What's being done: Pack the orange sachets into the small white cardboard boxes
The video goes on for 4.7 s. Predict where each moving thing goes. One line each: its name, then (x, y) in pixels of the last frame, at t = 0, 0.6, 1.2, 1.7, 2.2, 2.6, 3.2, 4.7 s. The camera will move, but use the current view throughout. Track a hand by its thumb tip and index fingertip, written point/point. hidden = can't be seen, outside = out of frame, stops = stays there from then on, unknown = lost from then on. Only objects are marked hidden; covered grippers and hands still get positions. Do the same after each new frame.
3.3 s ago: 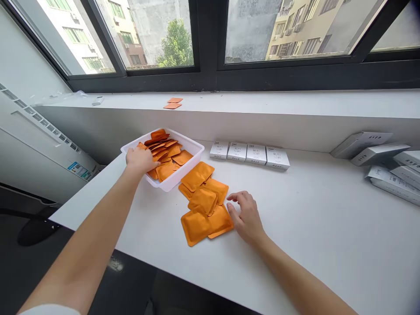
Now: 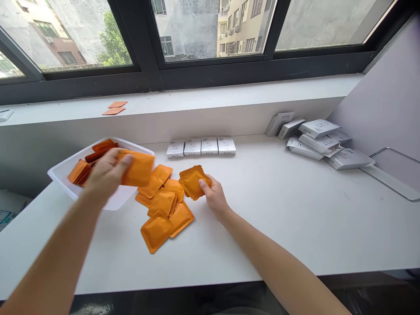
orange sachet: (136, 168) (172, 179) hidden hidden hidden hidden hidden hidden
orange sachet: hidden hidden hidden hidden hidden (127, 159) (176, 165) (188, 182)
left hand: (132, 156)/(131, 156) (170, 166)/(168, 168) (135, 155)/(133, 156) (128, 174)/(122, 175) (130, 164)/(125, 167) (117, 160)/(112, 160) (163, 170)/(160, 172) (181, 186)/(181, 187)

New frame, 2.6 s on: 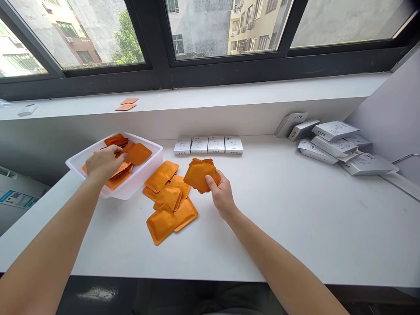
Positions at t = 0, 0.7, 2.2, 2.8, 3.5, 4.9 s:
stack of orange sachets: (201, 175) (206, 175) (204, 180) (204, 176) (215, 193) (203, 200)
orange sachet: (136, 154) (183, 161) (193, 179) hidden hidden hidden
left hand: (127, 155)/(122, 154) (170, 165)/(167, 167) (187, 182)/(187, 183) (115, 163)/(108, 155) (215, 204)/(223, 184) (180, 184)/(181, 191)
right hand: (206, 174)/(205, 174) (209, 172)/(207, 172) (205, 183)/(201, 180) (206, 181)/(203, 177) (217, 179)/(206, 180) (197, 186)/(195, 184)

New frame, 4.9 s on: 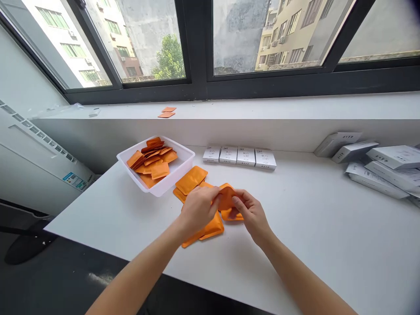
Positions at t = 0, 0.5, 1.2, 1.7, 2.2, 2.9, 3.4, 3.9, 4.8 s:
stack of orange sachets: (226, 196) (243, 194) (235, 196) (239, 191) (240, 192) (238, 199) (243, 195) (249, 191) (255, 200)
orange sachet: hidden hidden hidden hidden hidden hidden (161, 170) (159, 167) (154, 160)
left hand: (214, 191)/(214, 198) (159, 174)/(153, 175) (217, 186)/(212, 191) (161, 173)/(154, 173) (148, 153)/(142, 151) (206, 166)/(204, 168) (163, 179)/(161, 169) unknown
right hand: (232, 196)/(227, 194) (251, 186)/(249, 194) (241, 193)/(237, 194) (248, 189)/(242, 187) (248, 189)/(242, 188) (247, 193)/(239, 191) (250, 190)/(245, 192) (254, 188)/(250, 190) (257, 192)/(253, 193)

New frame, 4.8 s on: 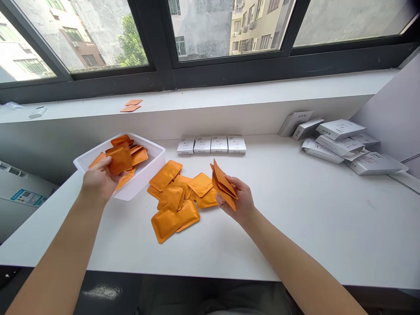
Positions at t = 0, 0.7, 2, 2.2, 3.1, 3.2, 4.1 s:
stack of orange sachets: (223, 185) (214, 184) (203, 191) (199, 199) (220, 186) (222, 187) (221, 195)
orange sachet: (119, 160) (201, 185) hidden hidden hidden hidden hidden
orange sachet: hidden hidden hidden hidden (131, 145) (143, 148) (187, 176)
left hand: (115, 157)/(123, 152) (195, 178)/(191, 184) unknown
right hand: (225, 178)/(221, 179) (216, 179)/(212, 188) (210, 185)/(213, 199) (207, 189)/(209, 205) (224, 175)/(217, 175) (223, 176)/(218, 177) (220, 182)/(216, 184)

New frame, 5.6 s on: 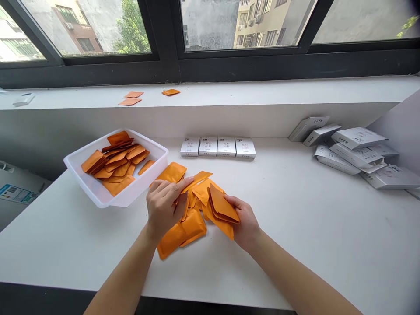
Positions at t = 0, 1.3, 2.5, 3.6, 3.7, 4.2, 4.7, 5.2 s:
stack of orange sachets: (204, 192) (204, 192) (204, 192) (203, 193) (199, 190) (196, 188) (196, 190) (193, 190)
stack of orange sachets: (222, 210) (220, 210) (244, 202) (254, 185) (250, 187) (227, 184) (223, 180) (223, 180)
left hand: (182, 188)/(193, 180) (142, 158)/(139, 150) (125, 137)/(128, 143) (204, 208)/(206, 188) (198, 205)/(201, 186) (192, 202)/(199, 187) (200, 204)/(205, 182) (142, 174)/(139, 167)
right hand: (222, 196)/(214, 196) (221, 190)/(217, 196) (234, 181)/(231, 189) (249, 173)/(250, 179) (245, 175)/(246, 179) (228, 175)/(232, 174) (235, 180)/(238, 171) (243, 179)/(246, 183)

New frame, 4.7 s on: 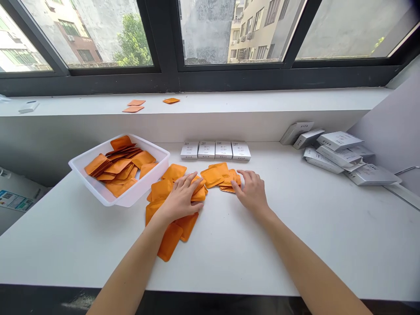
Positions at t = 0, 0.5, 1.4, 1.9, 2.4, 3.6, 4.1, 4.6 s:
stack of orange sachets: hidden hidden (163, 156) (235, 183) (237, 182) (219, 188) (224, 183) (222, 185)
left hand: (201, 203)/(205, 182) (146, 176)/(143, 169) (164, 162)/(164, 157) (152, 159)/(144, 153) (146, 164)/(140, 160) (162, 165)/(155, 158) (132, 175)/(126, 175) (138, 175)/(135, 171)
right hand: (233, 179)/(236, 172) (240, 178)/(244, 182) (225, 187)/(227, 181) (243, 173)/(236, 174) (243, 173)/(238, 176) (229, 187)/(222, 182) (232, 183)/(228, 186) (232, 183)/(228, 186)

